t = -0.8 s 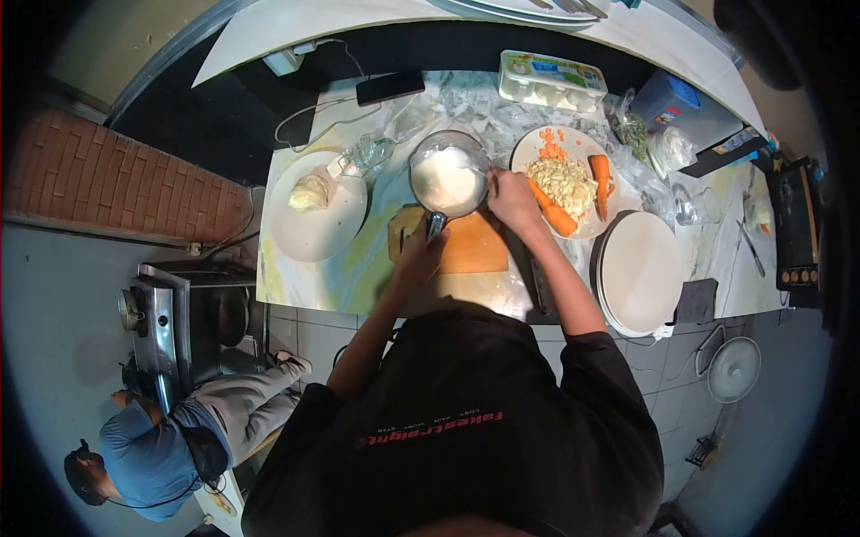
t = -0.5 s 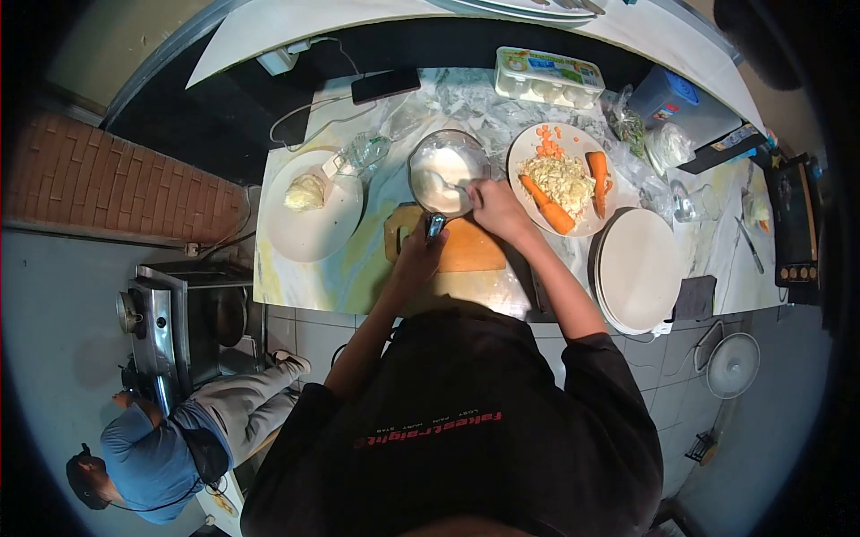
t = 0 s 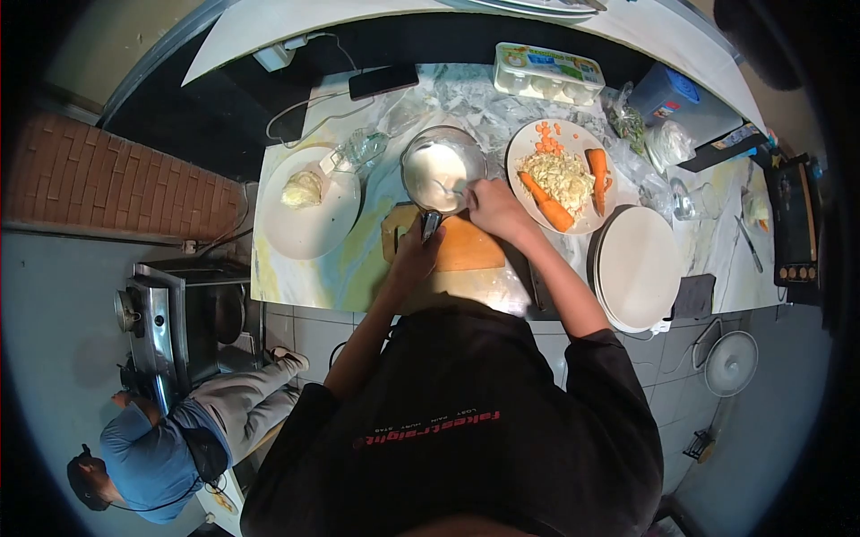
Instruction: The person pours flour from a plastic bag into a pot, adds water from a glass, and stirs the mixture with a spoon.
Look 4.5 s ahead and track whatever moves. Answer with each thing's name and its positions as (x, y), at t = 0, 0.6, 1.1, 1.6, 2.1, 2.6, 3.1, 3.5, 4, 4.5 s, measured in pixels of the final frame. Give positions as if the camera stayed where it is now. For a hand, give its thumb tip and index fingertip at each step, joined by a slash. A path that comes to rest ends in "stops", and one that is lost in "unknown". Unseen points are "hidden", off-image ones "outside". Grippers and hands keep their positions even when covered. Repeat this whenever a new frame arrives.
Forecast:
metal spoon: (456, 192) (455, 183) (460, 192) (465, 153) (465, 160) (452, 169) (451, 165) (448, 165) (445, 172) (431, 173)
right hand: (473, 204)/(471, 200) (474, 192)/(469, 191) (476, 196)/(475, 202) (495, 168)/(493, 166) (494, 170)/(494, 170) (491, 193)/(480, 176) (489, 191)/(477, 173) (486, 189)/(475, 172) (475, 185)/(471, 176) (454, 185)/(448, 176)

